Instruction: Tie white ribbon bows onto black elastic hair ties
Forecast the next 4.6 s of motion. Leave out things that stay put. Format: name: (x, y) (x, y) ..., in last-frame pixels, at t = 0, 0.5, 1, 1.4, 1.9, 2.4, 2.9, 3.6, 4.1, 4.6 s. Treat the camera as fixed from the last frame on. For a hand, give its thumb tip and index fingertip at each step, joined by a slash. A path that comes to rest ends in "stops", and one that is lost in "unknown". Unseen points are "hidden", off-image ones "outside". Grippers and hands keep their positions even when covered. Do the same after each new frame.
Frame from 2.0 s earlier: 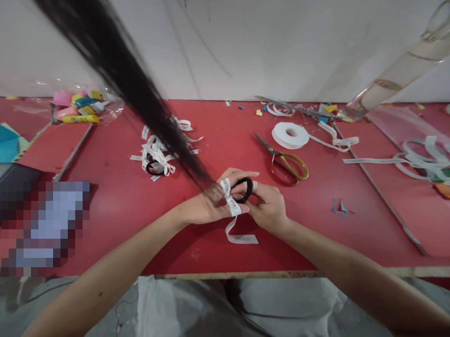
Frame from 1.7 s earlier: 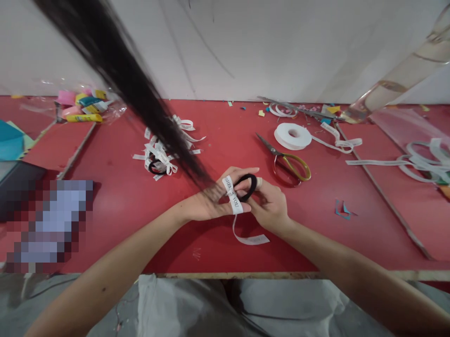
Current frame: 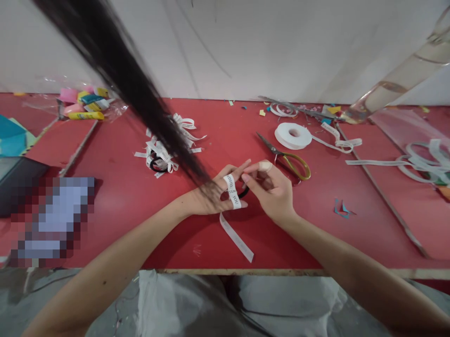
black elastic hair tie: (243, 190) (235, 168) (234, 168) (234, 167) (237, 172) (236, 170) (234, 168) (229, 166) (230, 164) (227, 162)
white printed ribbon: (233, 194) (227, 179) (229, 179) (229, 178) (229, 180) (232, 187) (231, 183) (228, 182) (224, 175) (223, 175)
left hand: (252, 207)/(256, 162) (253, 179)/(239, 140) (255, 180)/(243, 139) (254, 179)/(242, 137) (247, 170)/(241, 142) (227, 156)/(245, 157) (221, 151)/(242, 159) (216, 150)/(236, 152) (230, 159)/(235, 143) (239, 171)/(233, 132)
right hand: (245, 176)/(245, 174) (226, 198)/(228, 194) (235, 193)/(237, 202) (239, 193)/(244, 203) (239, 195)/(245, 206) (241, 195)/(249, 206) (241, 191)/(245, 201) (238, 189)/(244, 201) (237, 187)/(244, 198) (239, 185)/(245, 196)

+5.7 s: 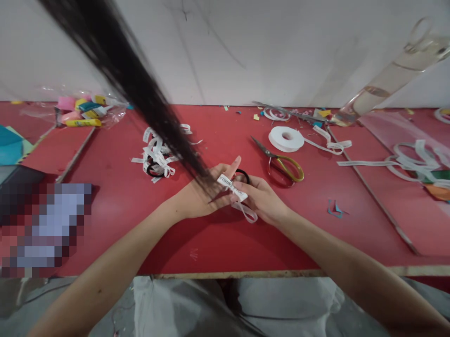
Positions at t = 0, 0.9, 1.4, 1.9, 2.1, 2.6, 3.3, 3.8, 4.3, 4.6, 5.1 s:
black elastic hair tie: (240, 177) (236, 179) (206, 146) (188, 143) (187, 141) (185, 142) (168, 137) (196, 146) (206, 155) (210, 160) (207, 163)
white printed ribbon: (233, 189) (237, 195) (223, 159) (207, 151) (208, 147) (206, 149) (200, 150) (218, 157) (223, 169) (226, 174) (218, 184)
yellow-handled scissors: (278, 162) (278, 162) (278, 162) (278, 162) (278, 162) (278, 162) (278, 162) (278, 162) (276, 161) (293, 172) (264, 208)
left hand: (238, 199)/(245, 156) (239, 187)/(232, 181) (215, 154)/(205, 155) (196, 141)/(191, 150) (199, 142)/(192, 151) (194, 142)/(190, 152) (175, 137)/(171, 142) (210, 152)/(196, 154) (216, 162)/(205, 160) (219, 168)/(210, 166) (213, 172)/(209, 170)
right hand: (231, 184)/(233, 189) (230, 185)/(234, 194) (239, 173)/(232, 180) (241, 171)/(234, 180) (260, 164)/(250, 176) (250, 186)/(243, 196) (244, 174)/(241, 186) (257, 195)/(254, 197) (285, 176)/(280, 165) (280, 186)/(285, 173) (271, 223)/(260, 199)

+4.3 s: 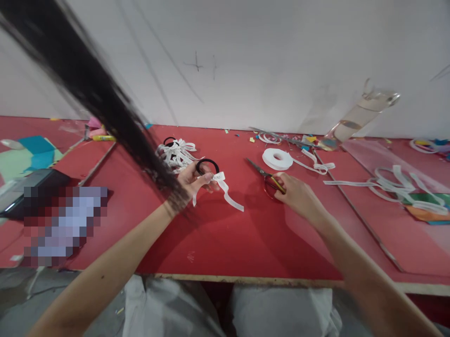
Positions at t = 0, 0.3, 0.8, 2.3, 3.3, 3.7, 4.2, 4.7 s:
black elastic hair tie: (207, 168) (210, 172) (207, 174) (207, 171) (222, 182) (222, 179) (210, 189) (192, 190)
white printed ribbon: (220, 180) (222, 184) (215, 192) (218, 184) (228, 194) (224, 189) (214, 197) (196, 198)
yellow-handled scissors: (268, 178) (281, 188) (255, 217) hidden (267, 188) stops
left hand: (215, 173)/(206, 173) (217, 178)/(210, 177) (212, 181)/(209, 180) (211, 178)/(209, 177) (226, 188)/(224, 190) (226, 187)/(224, 188) (216, 198)/(214, 197) (109, 245)/(79, 228)
right hand: (276, 192)/(272, 182) (271, 199)/(276, 189) (261, 232)/(253, 210) unknown

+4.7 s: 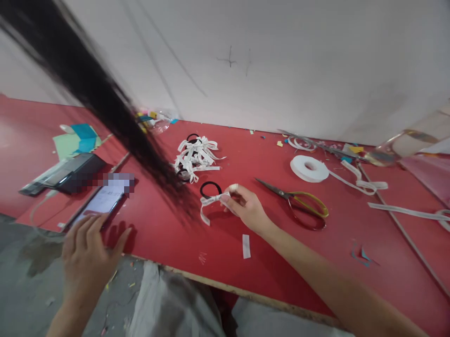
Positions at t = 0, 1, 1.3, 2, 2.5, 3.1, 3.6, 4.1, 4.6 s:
black elastic hair tie: (211, 190) (214, 172) (214, 172) (219, 174) (223, 188) (229, 189) (231, 192) hidden hidden
white printed ribbon: (214, 199) (217, 181) (217, 181) (221, 183) (226, 197) (232, 198) (235, 194) (234, 199) (236, 200)
left hand: (131, 229)/(109, 209) (117, 227)/(97, 210) (117, 229)/(101, 209) (116, 229)/(97, 208) (178, 216)/(183, 205) (228, 196)/(227, 194) (241, 191)/(231, 195) (236, 198)/(229, 201) (235, 191)/(233, 196)
right hand: (222, 197)/(225, 200) (224, 179)/(225, 185) (224, 178)/(226, 185) (228, 181)/(229, 188) (234, 194)/(237, 202) (235, 194)/(239, 202) (242, 189)/(238, 187) (238, 194)/(234, 191) (238, 193)/(241, 197)

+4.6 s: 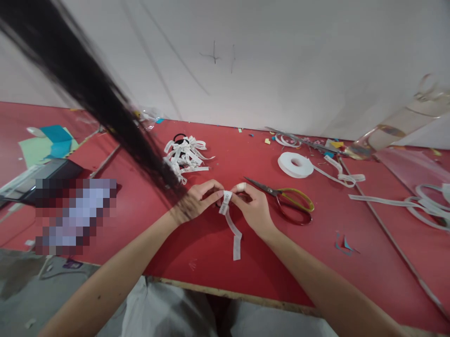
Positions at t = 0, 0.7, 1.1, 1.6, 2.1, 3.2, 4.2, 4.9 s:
black elastic hair tie: hidden (212, 209) (214, 201) (215, 199) hidden hidden (250, 183) (246, 189)
white printed ribbon: (226, 201) (222, 207) (224, 196) (224, 195) (227, 193) (247, 182) (258, 181) (252, 181)
left hand: (224, 191)/(223, 196) (220, 192)/(219, 197) (218, 185)/(217, 189) (217, 183)/(218, 187) (225, 185)/(224, 187) (243, 177)/(243, 177) (253, 196)/(255, 196) (250, 198)/(250, 198)
right hand: (227, 193)/(230, 198) (225, 195)/(225, 201) (231, 189)/(229, 193) (231, 187)/(230, 192) (236, 186)/(230, 190) (250, 177)/(246, 182) (265, 172)/(257, 180) (258, 174)/(250, 180)

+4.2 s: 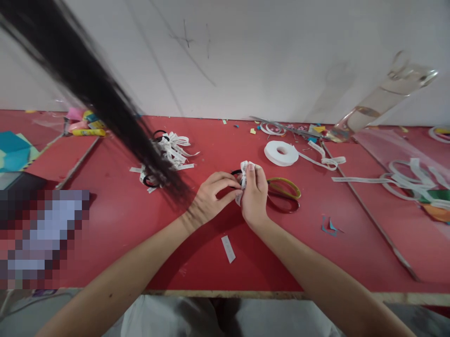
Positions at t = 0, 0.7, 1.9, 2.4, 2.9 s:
left hand: (240, 190)/(242, 190) (238, 192)/(238, 193) (238, 194)/(227, 193) (242, 190)/(234, 188) (235, 179)/(230, 173)
right hand: (250, 164)/(244, 173) (243, 167)/(236, 174) (244, 168)/(237, 177) (245, 167)/(238, 174) (241, 169)/(236, 175)

